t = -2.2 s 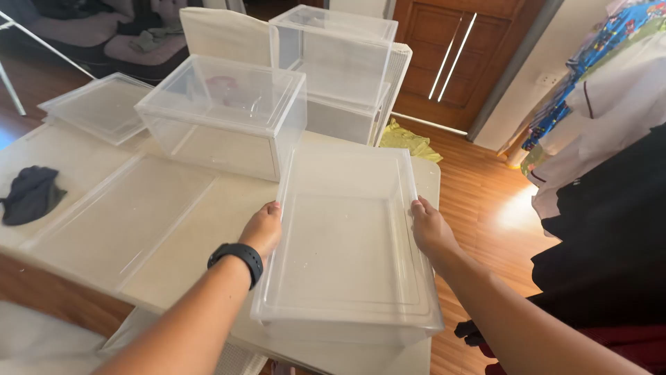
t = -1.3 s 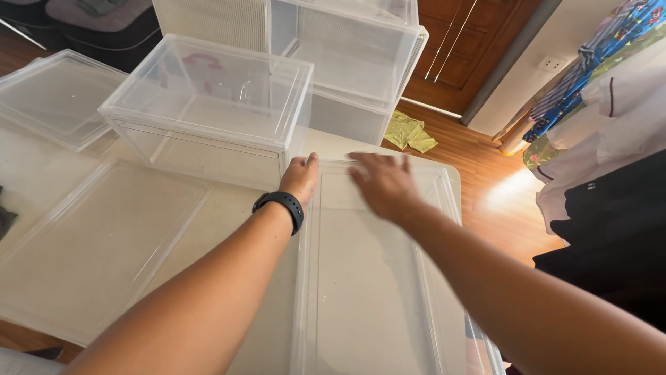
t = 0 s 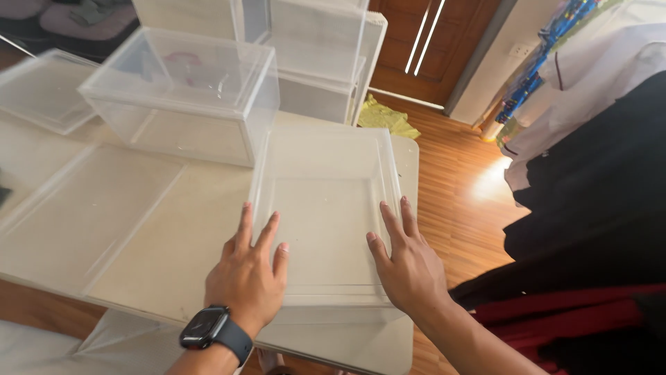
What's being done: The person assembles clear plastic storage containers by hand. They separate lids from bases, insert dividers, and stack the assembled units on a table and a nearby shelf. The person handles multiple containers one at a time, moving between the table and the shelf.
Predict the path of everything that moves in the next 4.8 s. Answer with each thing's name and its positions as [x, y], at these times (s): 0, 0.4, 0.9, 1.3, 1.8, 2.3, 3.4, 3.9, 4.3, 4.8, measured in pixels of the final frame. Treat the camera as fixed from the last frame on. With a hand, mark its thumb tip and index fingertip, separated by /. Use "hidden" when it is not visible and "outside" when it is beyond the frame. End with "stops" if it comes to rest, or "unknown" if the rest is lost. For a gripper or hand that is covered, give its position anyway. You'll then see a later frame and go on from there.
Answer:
clear plastic storage box: [328, 224] [340, 224] [322, 220] [309, 216] [332, 215] [294, 231] [209, 238] [209, 238] [209, 238] [251, 217]
large clear plastic lid: [83, 217] [83, 217] [83, 217] [83, 217] [83, 217] [83, 217] [164, 104] [282, 151] [296, 186] [295, 189]
left hand: [286, 248]/[276, 212] [295, 244]/[282, 208] [216, 212]/[214, 191] [208, 231]/[227, 221] [216, 234]/[240, 238] [192, 252]/[192, 242] outside [158, 191]/[148, 159] [203, 231]/[204, 202] [206, 236]/[205, 199]
right hand: [373, 237]/[385, 204] [303, 272]/[313, 220] [395, 232]/[412, 226] [394, 276]/[384, 272] [388, 240]/[385, 236] [221, 264]/[245, 253] [142, 83]/[139, 96] [356, 175]/[357, 153] [354, 210]/[363, 193] [359, 214]/[376, 189]

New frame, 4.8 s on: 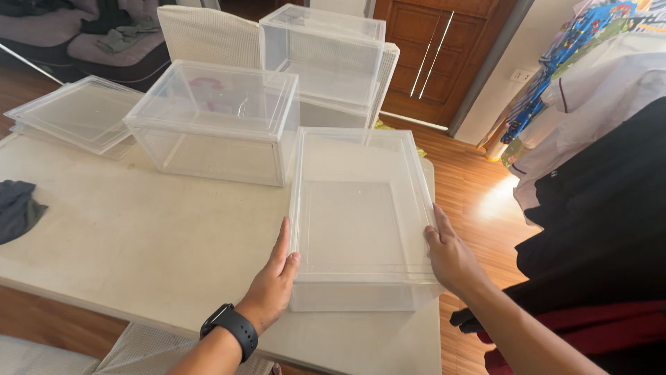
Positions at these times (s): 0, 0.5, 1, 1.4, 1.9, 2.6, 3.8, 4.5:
clear plastic storage box: [361, 231] [363, 229] [355, 225] [352, 203] [352, 203] [368, 230] [361, 231] [368, 228]
large clear plastic lid: [362, 206] [364, 209] [357, 212] [353, 193] [353, 193] [370, 222] [363, 221] [377, 204]
left hand: [295, 252]/[285, 218] [325, 205]/[315, 173] [322, 183]/[315, 159] [345, 61]/[355, 65] outside [329, 165]/[317, 138] [316, 242]/[295, 198] [258, 230]/[248, 212]
right hand: [430, 227]/[439, 204] [406, 194]/[426, 173] [381, 174]/[399, 145] [342, 126]/[300, 135] [277, 110]/[256, 121] [362, 160]/[374, 136] [397, 213]/[410, 181] [386, 175]/[376, 153]

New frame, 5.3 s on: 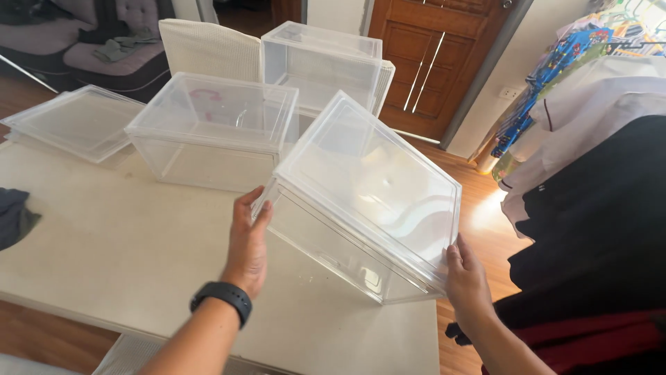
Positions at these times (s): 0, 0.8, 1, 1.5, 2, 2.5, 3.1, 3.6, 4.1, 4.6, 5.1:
clear plastic storage box: [362, 203] [355, 187] [331, 206] [351, 208] stops
clear plastic storage box: [215, 130] [215, 130] [215, 130] [215, 130] [249, 140] [219, 135] [143, 211] [169, 157] [380, 171] [376, 174] [377, 181]
large clear plastic lid: [373, 182] [409, 156] hidden hidden hidden hidden hidden hidden hidden hidden hidden
left hand: [277, 204]/[268, 186] [361, 236]/[352, 178] [387, 252]/[410, 222] [216, 176]/[210, 164] [195, 137]/[164, 123] [201, 222]/[216, 224] [58, 283]/[109, 274] [95, 261]/[118, 244] [263, 191]/[286, 186] [258, 214]/[271, 208] [254, 228]/[270, 219]
right hand: [453, 249]/[453, 236] [465, 198]/[430, 195] [439, 228]/[423, 233] [405, 163]/[407, 154] [295, 157]/[315, 168] [190, 143]/[160, 101] [210, 151]/[229, 116] [299, 110]/[297, 100] [539, 188]/[512, 171] [481, 227]/[452, 221] [477, 240]/[457, 229]

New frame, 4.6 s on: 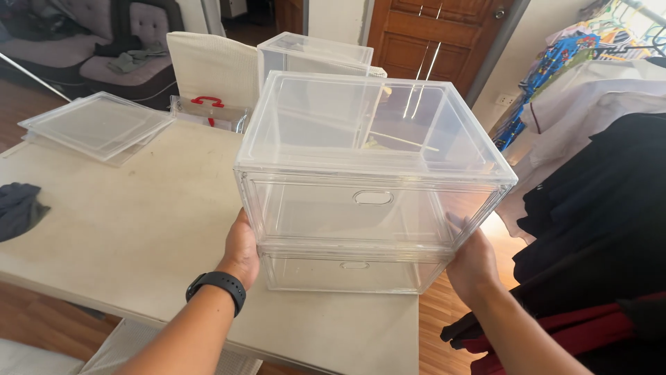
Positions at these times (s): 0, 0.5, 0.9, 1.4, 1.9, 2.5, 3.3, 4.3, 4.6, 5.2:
clear plastic storage box: [352, 255] [352, 255] [356, 262] [237, 229] outside hidden outside outside outside [65, 100]
clear plastic storage box: [366, 167] [371, 171] [373, 174] [227, 121] hidden hidden hidden outside outside outside
left hand: [253, 203]/[267, 200] [249, 216]/[266, 210] [267, 216]/[277, 216] [111, 190]/[127, 185] unknown
right hand: [468, 219]/[441, 214] [464, 231]/[447, 222] [459, 209]/[430, 214] [359, 147]/[333, 154] outside outside outside [145, 173]/[142, 164] [231, 169]/[219, 164] [179, 40]/[169, 62]

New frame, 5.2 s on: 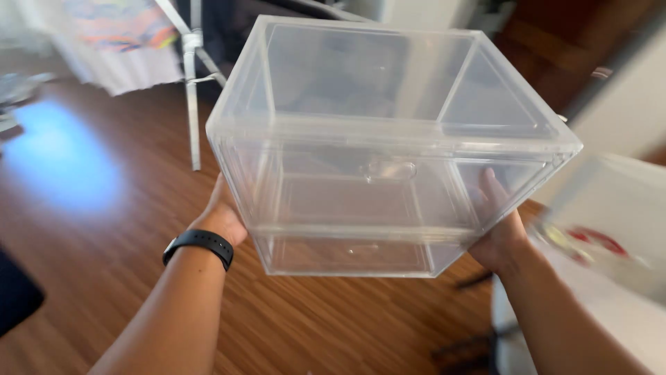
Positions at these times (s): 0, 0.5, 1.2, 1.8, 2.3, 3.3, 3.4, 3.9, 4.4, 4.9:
clear plastic storage box: [354, 234] [210, 176] outside outside outside outside outside outside hidden hidden
clear plastic storage box: [380, 130] [174, 107] outside outside outside outside outside outside hidden hidden
left hand: [254, 160]/[275, 164] [85, 159]/[106, 157] outside outside outside outside outside outside outside outside
right hand: [491, 171]/[446, 179] [258, 86]/[247, 96] outside outside outside outside outside outside outside outside

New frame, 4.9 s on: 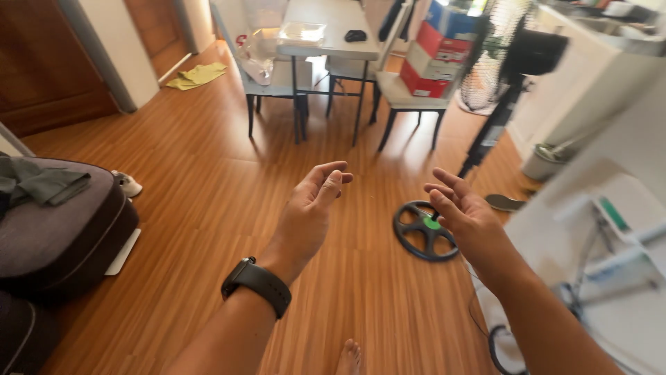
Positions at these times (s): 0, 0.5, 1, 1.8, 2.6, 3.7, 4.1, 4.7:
dark gray cloth: [355, 35] [355, 35] [355, 35] [355, 35] [363, 8] stops
clear rimmed plastic panel: [303, 32] [303, 32] [303, 32] [313, 35] [320, 38] [362, 25] stops
small clear plastic panel: hidden hidden hidden hidden hidden [330, 62] [358, 69] [364, 61]
small clear plastic panel: hidden hidden hidden hidden hidden [309, 56] [309, 63] [356, 60]
left hand: [335, 175]/[345, 169] [315, 71]/[320, 69] [345, 41]/[348, 42] [323, 53]/[311, 52] [324, 54]/[318, 56] [335, 69]/[321, 64] [314, 69]/[292, 62] [322, 59]/[315, 58]
right hand: [438, 195]/[436, 175] [357, 104]/[349, 101] [373, 65]/[369, 69] [365, 64]/[365, 49] [359, 40]/[358, 42] [342, 58]/[340, 65] [367, 63]/[369, 65] [365, 54]/[363, 59]

